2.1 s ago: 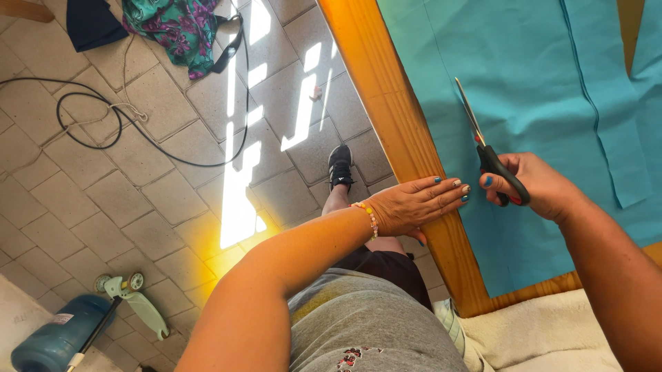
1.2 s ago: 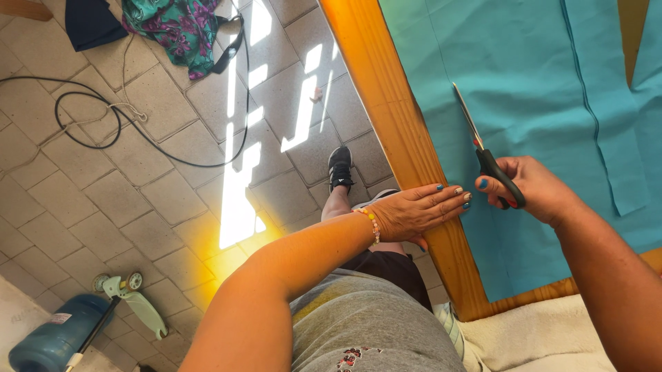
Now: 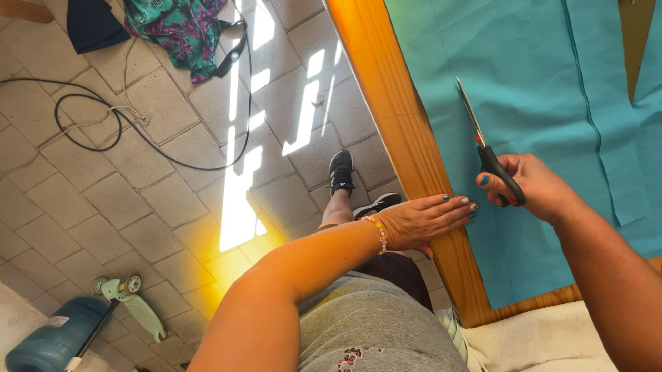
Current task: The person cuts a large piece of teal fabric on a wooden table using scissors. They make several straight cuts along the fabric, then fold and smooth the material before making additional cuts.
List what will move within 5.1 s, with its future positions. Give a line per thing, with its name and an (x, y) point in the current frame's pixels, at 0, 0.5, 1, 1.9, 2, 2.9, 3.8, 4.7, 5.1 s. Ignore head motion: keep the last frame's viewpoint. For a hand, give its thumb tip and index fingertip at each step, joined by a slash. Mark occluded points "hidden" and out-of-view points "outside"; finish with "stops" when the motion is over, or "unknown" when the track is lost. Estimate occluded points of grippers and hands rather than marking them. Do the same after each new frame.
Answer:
black and red scissors: (484, 152) (482, 151) (481, 139) (478, 139) (478, 141) (476, 142) (472, 128) (469, 113) (467, 115)
left hand: (424, 258)/(470, 217) (428, 259)/(468, 219) (432, 255)/(469, 217) (434, 272)/(472, 215) (437, 271)/(472, 215) (380, 153)/(418, 87) (376, 148)/(418, 84) (372, 145)/(417, 85) (372, 144)/(417, 85)
right hand: (476, 179)/(496, 188) (474, 179)/(489, 190) (475, 168)/(492, 179) (470, 171)/(497, 176) (468, 172)/(495, 178) (469, 175)/(501, 177) (461, 161)/(489, 162) (464, 146)/(475, 154) (461, 147)/(484, 151)

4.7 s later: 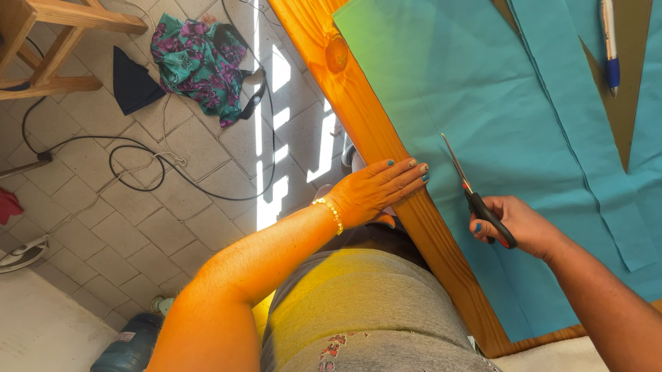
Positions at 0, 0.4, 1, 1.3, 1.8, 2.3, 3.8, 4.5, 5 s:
black and red scissors: (472, 195) (471, 194) (469, 187) (466, 184) (462, 174) (462, 174) (452, 151) stops
right hand: (467, 227)/(479, 230) (466, 224)/(487, 226) (462, 218)/(481, 219) (461, 213)/(485, 215) (456, 205)/(474, 208) (456, 204)/(479, 206) (445, 185)/(469, 185) (447, 182)/(465, 186) (447, 179)/(468, 185)

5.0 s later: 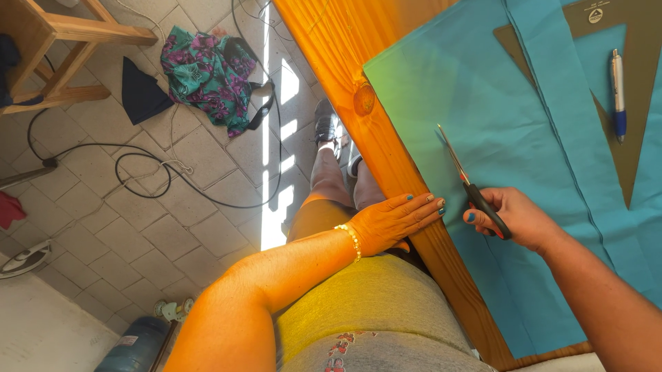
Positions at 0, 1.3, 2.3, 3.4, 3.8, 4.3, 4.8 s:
black and red scissors: (469, 186) (463, 173) (457, 155) (451, 142) (447, 133) (445, 131) (442, 123)
right hand: (464, 215)/(483, 221) (456, 203)/(483, 208) (452, 188)/(471, 193) (447, 174)/(466, 182) (443, 167)/(461, 174) (441, 163)/(463, 174) (439, 156)/(461, 166)

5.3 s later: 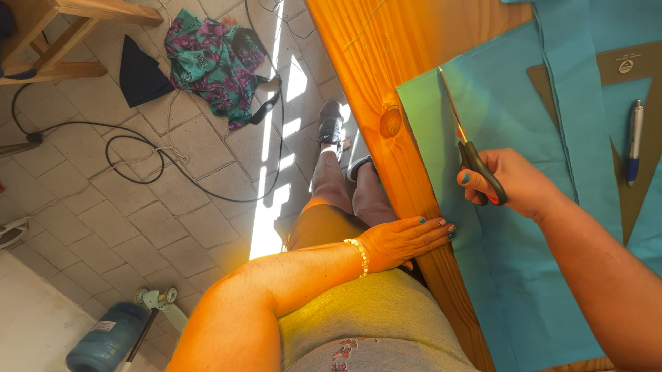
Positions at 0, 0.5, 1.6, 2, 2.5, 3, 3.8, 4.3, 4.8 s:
black and red scissors: (464, 143) (461, 133) (465, 130) (575, 247) (527, 307) (497, 355) outside hidden hidden
narrow teal fabric strip: (468, 230) (468, 230) (468, 230) (468, 230) (456, 231) (412, 164) (403, 147) (391, 147) (418, 177)
left hand: (410, 261)/(448, 239) (414, 260)/(448, 239) (416, 273)/(448, 240) (407, 139)/(409, 112) (403, 90)/(399, 79) outside outside outside (521, 180)/(586, 129)
right hand: (458, 176)/(470, 187) (454, 168)/(469, 178) (459, 170)/(474, 181) (535, 272)/(539, 262) (493, 294)/(496, 297) (468, 337)/(472, 343) outside outside (519, 238)/(597, 239)

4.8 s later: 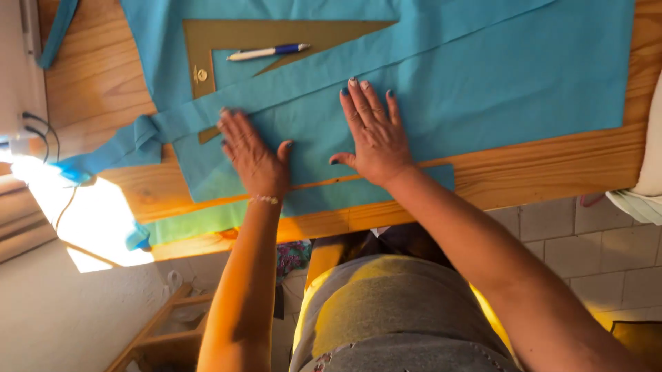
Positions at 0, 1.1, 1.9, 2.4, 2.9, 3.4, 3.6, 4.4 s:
narrow teal fabric strip: (305, 200) (305, 200) (305, 200) (305, 196) (339, 183) (326, 196) (341, 183) (373, 161)
left hand: (293, 142)/(237, 114) (150, 197)/(123, 191) (136, 230)/(107, 221) (132, 233)/(97, 243) (124, 242)/(124, 244) (83, 269)/(83, 257) (90, 240)/(90, 234) (178, 196)/(183, 193)
right hand: (331, 163)/(342, 94) (477, 170)/(482, 164) unknown

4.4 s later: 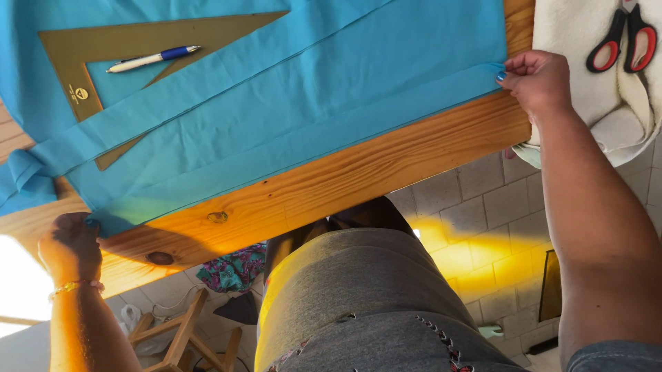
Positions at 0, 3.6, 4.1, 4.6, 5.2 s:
narrow teal fabric strip: (305, 148) (291, 149) (301, 144) (326, 134) (306, 146)
left hand: (87, 226)/(93, 221) (107, 227)/(90, 231) (99, 226)/(85, 225) (97, 230)/(82, 232) (99, 232)/(86, 232)

